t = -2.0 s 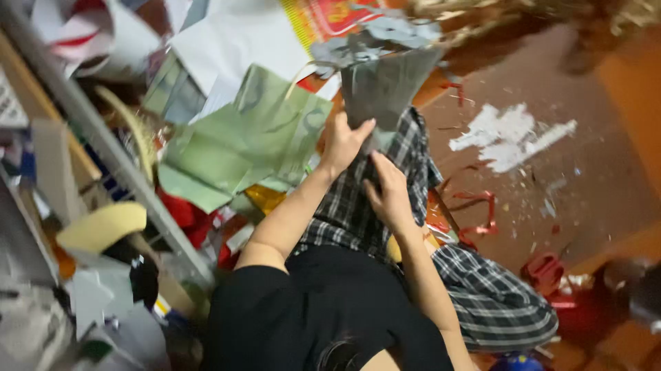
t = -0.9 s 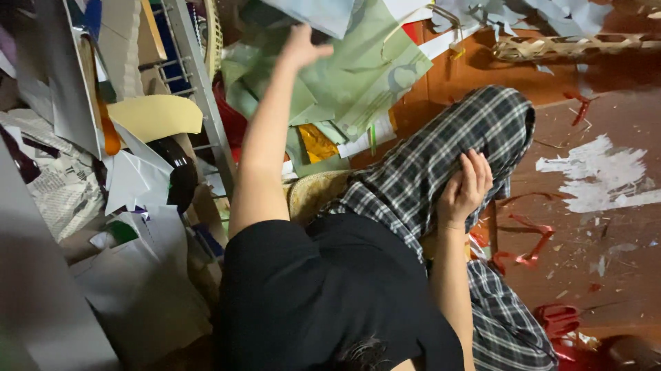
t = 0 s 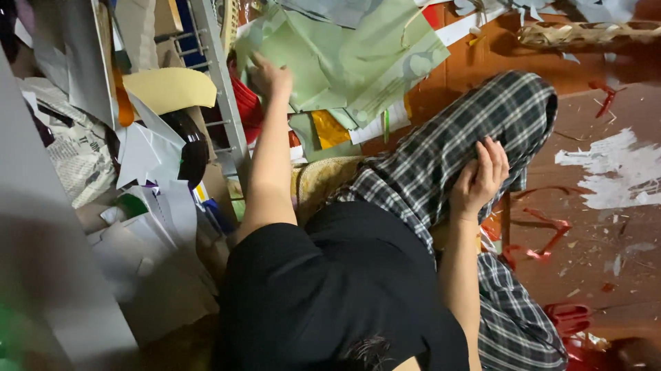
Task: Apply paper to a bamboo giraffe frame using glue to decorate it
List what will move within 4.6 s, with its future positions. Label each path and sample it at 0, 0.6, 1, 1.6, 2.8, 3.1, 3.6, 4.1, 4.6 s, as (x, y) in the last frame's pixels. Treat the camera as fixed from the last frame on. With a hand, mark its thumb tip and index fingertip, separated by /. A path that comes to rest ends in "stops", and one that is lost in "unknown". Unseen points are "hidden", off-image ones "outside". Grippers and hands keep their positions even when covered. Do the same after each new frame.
long folded green cartoon paper: (294, 62) (407, 84) (464, 127) (502, 138) (520, 145) (498, 144) (519, 154) (492, 162) (465, 97)
left hand: (282, 68)/(249, 48) (333, 58)/(339, 64) (386, 112)/(398, 109) (405, 121)/(407, 105) (420, 163)/(432, 134) (427, 168)/(432, 155) (357, 107)/(358, 103) (430, 183)/(453, 152) (428, 98)/(438, 73)
right hand: (474, 163)/(477, 142) (430, 166)/(426, 143) (457, 158)/(456, 139) (477, 180)/(507, 160) (400, 183)/(456, 146) (437, 184)/(446, 155) (564, 236)/(567, 226) (499, 231)/(518, 195) (439, 199)/(450, 174)

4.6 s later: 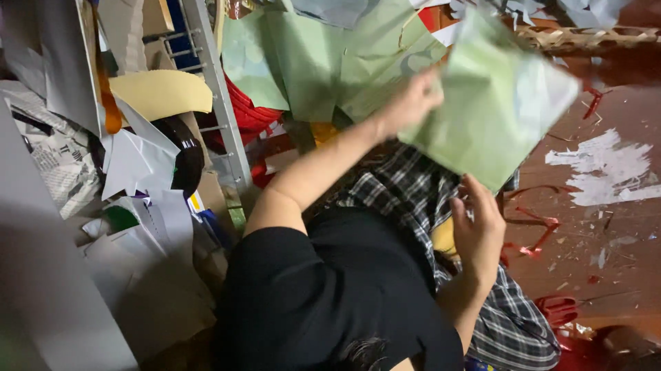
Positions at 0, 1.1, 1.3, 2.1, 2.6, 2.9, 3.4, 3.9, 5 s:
long folded green cartoon paper: (485, 98) hidden hidden outside stops
folded stack of green paper: (384, 60) (375, 54) (437, 46) (482, 150) (475, 119) (503, 156) (631, 175) (647, 187) (647, 187)
notched green paper sheet: hidden hidden hidden hidden (402, 166) (405, 196) (560, 336) (602, 273) (594, 282)
left hand: (445, 98)/(456, 72) (359, 57)/(366, 34) (414, 108)/(432, 74) (430, 143)/(419, 122) (421, 113)/(433, 92) (475, 130)/(495, 97) (592, 146)/(609, 116) (496, 231)/(500, 223) (548, 194)/(548, 192)
right hand: (453, 201)/(466, 175) (465, 185)/(473, 167) (477, 190)/(468, 166) (483, 184)/(501, 176) (472, 195)/(483, 179) (507, 234)/(512, 232) (549, 361)/(553, 367) (589, 338)/(606, 343) outside

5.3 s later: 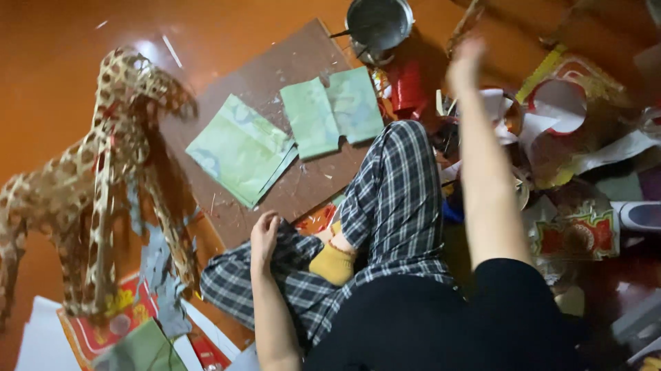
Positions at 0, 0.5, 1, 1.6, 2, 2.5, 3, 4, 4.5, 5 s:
folded stack of green paper: (241, 149) (241, 149) (241, 149) (241, 149) (228, 165) (232, 166) (244, 192) stops
notched green paper sheet: (330, 111) (330, 111) (330, 111) (330, 111) (333, 123) (341, 117) (443, 100) (343, 183) (348, 191) (318, 203)
green paper offcut: hidden hidden hidden hidden hidden hidden hidden (444, 204) (447, 294) (447, 294)
red plastic cup: (408, 91) (424, 80) (515, 276) hidden hidden hidden hidden hidden hidden (496, 317)
left hand: (276, 217)/(276, 212) (277, 221)/(278, 214) (273, 224)/(270, 215) (255, 232)/(253, 224) (247, 216)/(232, 219) (244, 217)/(236, 216) (253, 219)/(238, 209) (290, 212)/(294, 215) (304, 238)/(305, 226) (284, 256)/(286, 244)
right hand: (476, 43)/(463, 42) (412, 107)/(449, 66) (502, 295)/(535, 261) outside (302, 179)/(307, 177) (323, 155)/(324, 145) (460, 141)/(456, 136) (445, 236)/(437, 225) (364, 257)/(361, 251) (316, 274)/(322, 274)

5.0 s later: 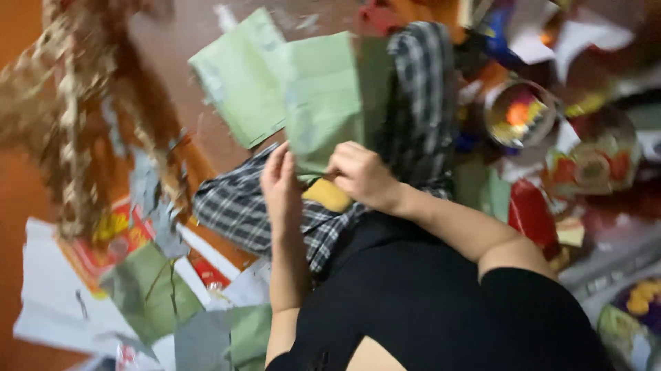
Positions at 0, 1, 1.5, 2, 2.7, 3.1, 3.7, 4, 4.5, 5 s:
notched green paper sheet: (325, 101) (227, 78) (261, 90) (265, 91) (273, 81) (274, 75) (274, 71) stops
pair of glue sticks: outside outside outside outside outside outside outside outside (259, 75) (280, 99)
left hand: (288, 157)/(289, 145) (228, 117)/(230, 114) (239, 132)/(239, 131) (251, 132)/(240, 128) (253, 123)/(244, 118) (256, 118)/(245, 114) (252, 117)/(237, 111) (248, 118)/(242, 113) (257, 120)/(248, 118) (258, 121)/(251, 121)
right hand: (326, 176)/(333, 176) (486, 127)/(495, 129) outside outside (396, 15)/(405, 9) outside outside outside (341, 87)/(318, 66) (362, 113)/(341, 92)

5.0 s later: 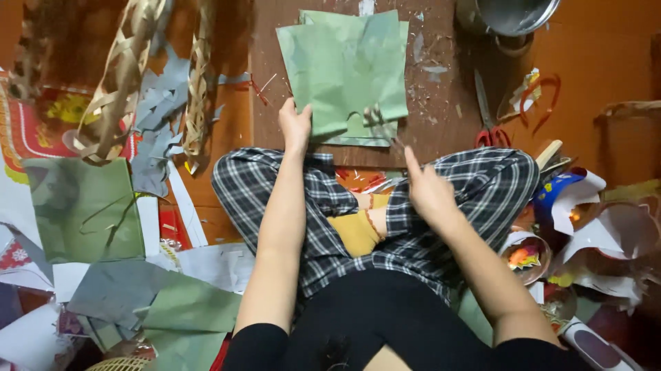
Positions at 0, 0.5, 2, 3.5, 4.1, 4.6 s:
notched green paper sheet: (344, 74) (344, 77) (331, 62) (329, 65) stops
pair of glue sticks: (385, 129) (424, 124) (400, 52) (317, 51) (418, 115) (414, 24)
left hand: (310, 110)/(303, 104) (310, 110)/(304, 102) (300, 99)/(295, 99) (294, 96)/(298, 96) stops
right hand: (415, 175)/(409, 147) (438, 178)/(433, 142) (408, 110)/(406, 96) (339, 107)/(337, 83) (434, 151)/(435, 147) (420, 71)/(419, 60)

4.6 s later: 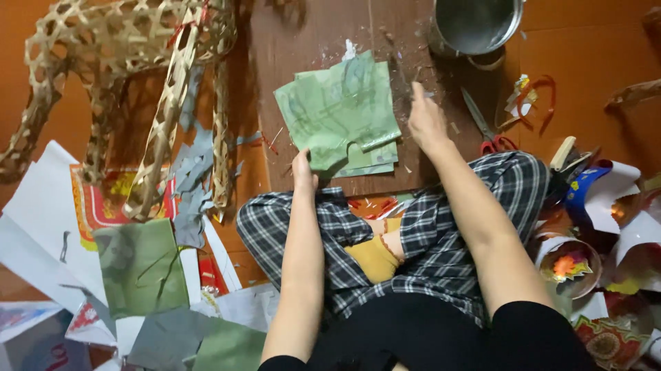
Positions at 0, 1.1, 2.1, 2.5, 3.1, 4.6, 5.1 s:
pair of glue sticks: (401, 64) (380, 116) (395, 68) (492, 15) (484, 46) stops
right hand: (415, 101)/(414, 91) (403, 147)/(392, 134) (422, 119)/(415, 91) (477, 44)/(474, 43) (425, 74)/(427, 40) (330, 155)/(310, 139) (360, 180)/(347, 163)

